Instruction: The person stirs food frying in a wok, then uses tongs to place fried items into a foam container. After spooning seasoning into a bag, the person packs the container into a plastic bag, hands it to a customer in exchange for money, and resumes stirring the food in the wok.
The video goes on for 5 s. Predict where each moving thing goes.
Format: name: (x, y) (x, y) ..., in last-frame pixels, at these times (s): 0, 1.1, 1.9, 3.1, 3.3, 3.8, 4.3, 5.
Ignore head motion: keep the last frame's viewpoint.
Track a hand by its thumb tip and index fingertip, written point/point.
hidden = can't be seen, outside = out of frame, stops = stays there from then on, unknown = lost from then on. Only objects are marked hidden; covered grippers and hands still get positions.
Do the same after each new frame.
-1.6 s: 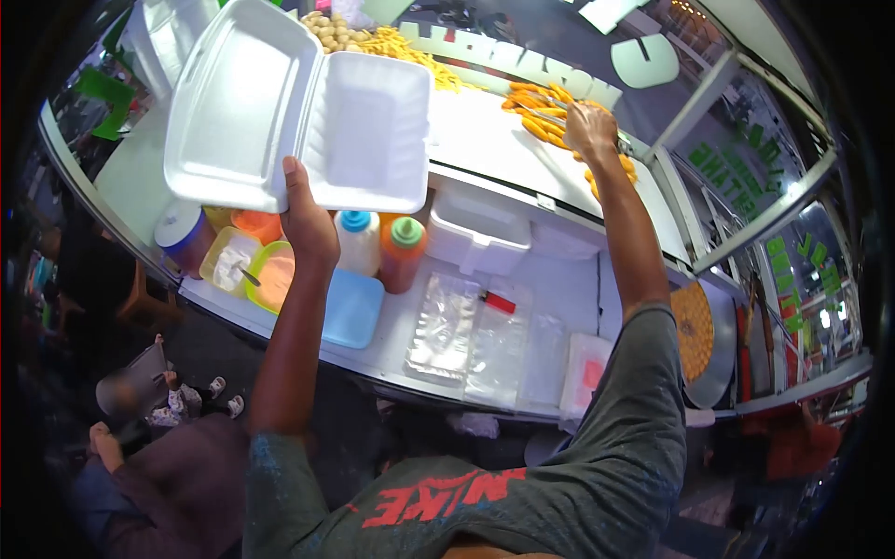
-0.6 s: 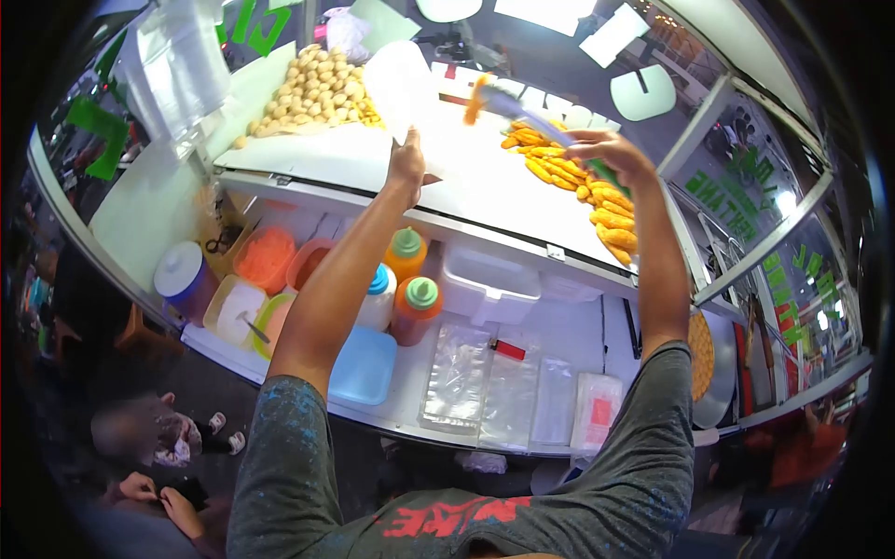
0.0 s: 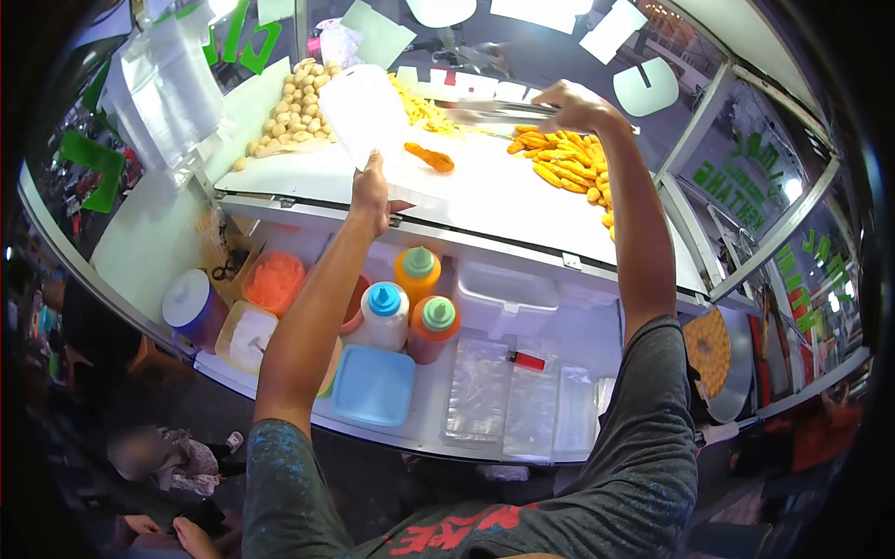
white foam clamshell container: (392, 143) (451, 135) (481, 148) (463, 153) (466, 156) (497, 166) (539, 163) (540, 194)
metal tongs with green grip: (524, 112) (562, 121) (637, 194) (634, 207) (644, 205) (661, 201) (715, 207) (718, 290)
long golden fritter: (429, 157) (491, 170) (512, 182) (491, 191) (491, 193) (519, 204) (562, 209) (567, 239)
long golden fritter: hidden (498, 121) (526, 181) (500, 175) (500, 180) (527, 194) (569, 192) (569, 218)
long golden fritter: hidden hidden hidden (522, 167) (518, 173) (542, 187) (590, 201) (590, 226)
long golden fritter: hidden hidden hidden hidden hidden (593, 171) (585, 178) (577, 201)
left hand: (377, 151)/(391, 153) (443, 142)/(461, 151) (468, 160)/(479, 166) (448, 168)/(465, 172) (454, 168)/(469, 175) (483, 176)/(492, 182) (522, 186)/(539, 190) (527, 219)/(545, 218)
right hand: (544, 130)/(532, 104) (571, 132)/(564, 108) (632, 197)/(629, 190) (625, 198)/(624, 195) (638, 204)/(636, 198) (661, 206)/(647, 181) (717, 226)/(705, 186) (704, 283)/(701, 276)

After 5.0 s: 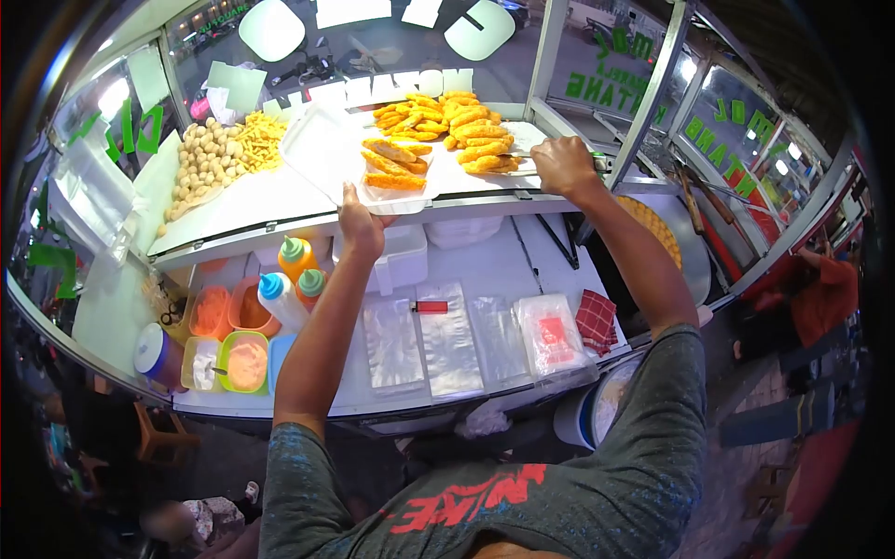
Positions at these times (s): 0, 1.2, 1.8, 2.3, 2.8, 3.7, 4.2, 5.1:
white foam clamshell container: (355, 158) (365, 158) (356, 173) (338, 183) (299, 252) (279, 549) (256, 506) (225, 423)
metal tongs with green grip: (545, 162) (488, 134) (464, 124) (446, 153) (567, 160) (530, 144) stops
long golden fritter: (394, 183) (399, 180) (382, 214) (371, 218) (340, 314) (341, 558) (315, 523) (273, 450)
long golden fritter: (389, 166) hidden hidden hidden (350, 274) (314, 534) (292, 495) (258, 418)
long golden fritter: (411, 165) hidden hidden hidden (357, 237) (289, 511) (269, 469) (242, 388)
long golden fritter: (390, 150) hidden (385, 171) (361, 209) (335, 255) (295, 535) (274, 494) (243, 413)
long golden fritter: hidden hidden (388, 156) (384, 154) (352, 215) (271, 501) (253, 458) (230, 374)
short golden fritter: hidden (401, 164) (390, 200) (379, 201) (350, 292) (326, 546) (302, 509) (266, 434)
left hand: (347, 181)/(373, 176) (354, 179)/(371, 173) (338, 197)/(371, 183) (323, 208)/(358, 189) (269, 308)/(310, 278) outside unknown
right hand: (550, 167)/(548, 163) (533, 140)/(508, 118) (505, 142)/(481, 116) (487, 161)/(463, 134) (555, 175)/(565, 169) (492, 228)/(496, 240) (233, 383)/(214, 367) (289, 384)/(263, 385)

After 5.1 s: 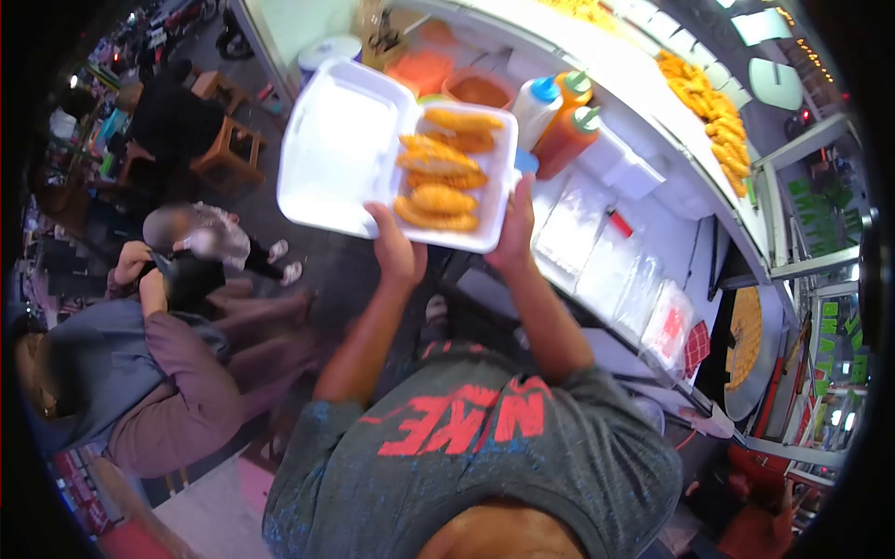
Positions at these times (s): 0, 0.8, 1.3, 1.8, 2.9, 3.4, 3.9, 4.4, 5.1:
white foam clamshell container: (397, 159) (545, 311) (554, 297) (691, 132) stops
small clear plastic bag: (638, 293) (638, 293) (638, 293) (638, 293) (641, 284) (646, 298) (548, 329) (328, 168) (348, 115)
metal spoon: (405, 114) (405, 114) (405, 114) (405, 114) (405, 114) (405, 114) (405, 114) (410, 108) (409, 81)
left hand: (366, 203)/(391, 179) (562, 341)/(534, 294) (570, 325)/(546, 281) (542, 270)/(523, 291) (619, 318)/(655, 268) (648, 321)/(640, 288) (548, 302)/(541, 312) (315, 180)/(316, 162) (351, 116)/(341, 98)
right hand: (529, 176)/(484, 156) (612, 343)/(579, 301) (608, 327)/(593, 288) (718, 142)/(734, 137) (648, 293)/(649, 291) (672, 307)/(666, 310) (543, 330)/(562, 338) (430, 122)/(424, 95) (426, 66)/(416, 71)

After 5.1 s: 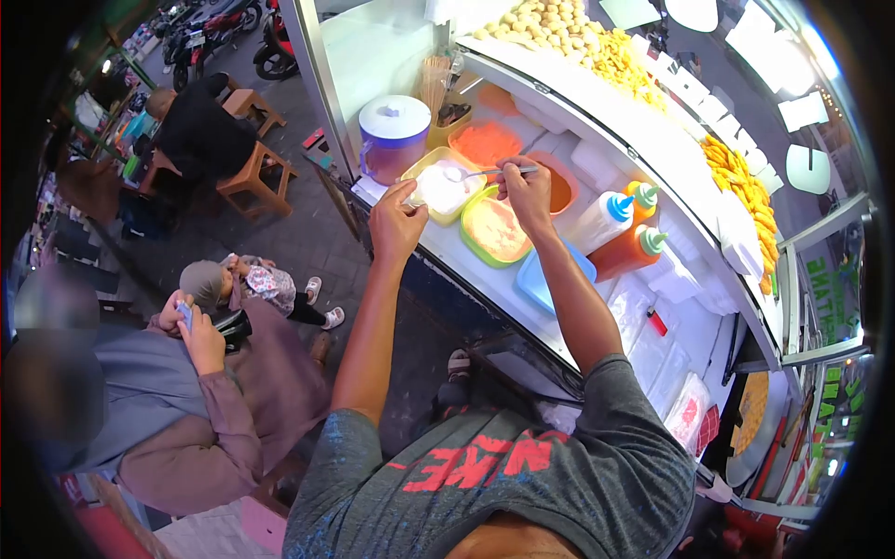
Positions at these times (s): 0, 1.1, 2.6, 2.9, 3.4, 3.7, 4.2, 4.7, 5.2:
small clear plastic bag: (415, 200) (466, 229) (471, 221) (465, 214) (456, 206) (457, 208) (452, 211) (454, 206) (450, 213)
metal spoon: (485, 173) (544, 222) (548, 197) (509, 202) (496, 154) (508, 151) (497, 165) (499, 153) (500, 165)
left hand: (423, 207)/(412, 182) (482, 235)/(471, 210) (485, 218)/(479, 196) (477, 212)/(468, 190) (457, 198)/(447, 179) (467, 189)/(457, 172) (458, 197)/(449, 180) (463, 191)/(454, 177) (453, 197)/(446, 181)
right hand: (509, 164)/(497, 166) (563, 222)/(553, 219) (565, 207)/(558, 201) (535, 218)/(528, 211) (506, 155)/(502, 151) (530, 155)/(521, 153) (529, 182)/(521, 178) (518, 154)/(511, 151) (523, 175)/(519, 168)

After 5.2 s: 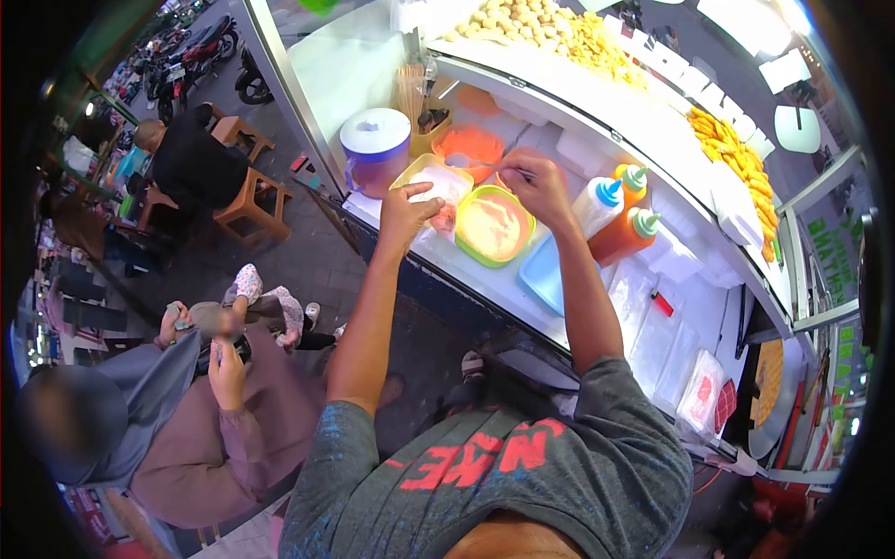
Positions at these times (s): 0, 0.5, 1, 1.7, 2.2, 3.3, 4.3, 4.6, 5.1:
small clear plastic bag: (439, 219) (485, 313) (617, 448) (629, 493) (664, 487) (666, 480) (672, 362) (662, 353) (653, 346)
metal spoon: (481, 166) (472, 191) stops
left hand: (440, 203)/(432, 187) (484, 301)/(494, 282) (616, 443)/(618, 401) (638, 499)/(624, 504) (673, 507)/(670, 505) (668, 496)/(674, 490) (677, 365)/(675, 362) (671, 353)/(668, 349) (641, 386)/(651, 370)
right hand: (506, 173)/(501, 166) (515, 306)/(513, 303) (647, 455)/(646, 447) (633, 505)/(639, 490) (692, 458)/(690, 453) (665, 480)/(671, 476) (686, 352)/(677, 358) (713, 359)/(712, 355) (730, 402)/(738, 408)

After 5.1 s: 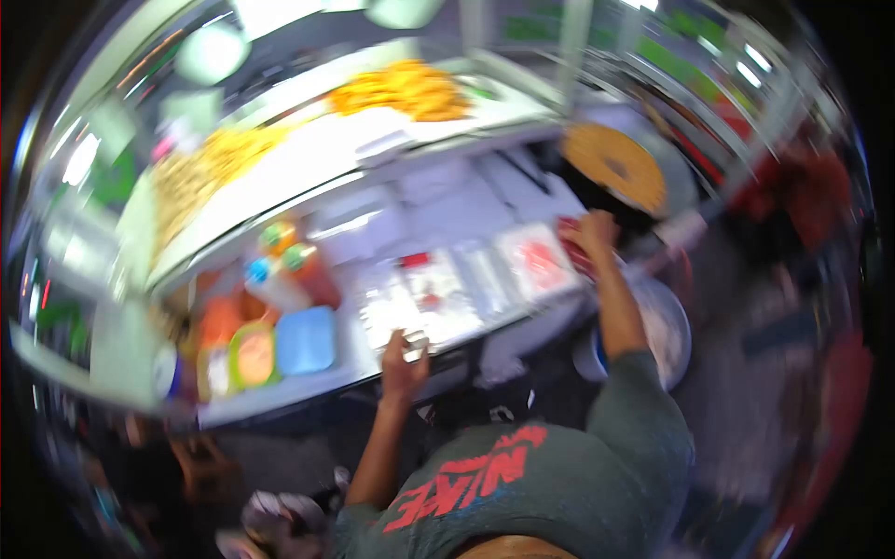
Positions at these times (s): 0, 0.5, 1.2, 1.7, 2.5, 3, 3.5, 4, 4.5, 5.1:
translucent white plastic carrier bag: hidden hidden (102, 303) (383, 416) (537, 364) (559, 371) (531, 375) (560, 319) (500, 302) (422, 350)
left hand: (425, 346)/(413, 329) (371, 468)/(373, 474) (332, 452)/(334, 450) (260, 397)/(296, 349) (511, 402)/(505, 397) (552, 359)/(545, 370) (528, 375)/(518, 366) (488, 362)/(455, 368) (408, 360)/(401, 360) (372, 380)/(375, 353)
right hand: (570, 233)/(586, 225) (128, 270)/(137, 268) (138, 338)/(143, 329) (352, 276)/(351, 271) (548, 292)/(546, 279) (559, 392)/(566, 386) (550, 391)/(559, 379) (579, 302)/(574, 309) (571, 248)/(568, 255) (413, 138)/(423, 137)

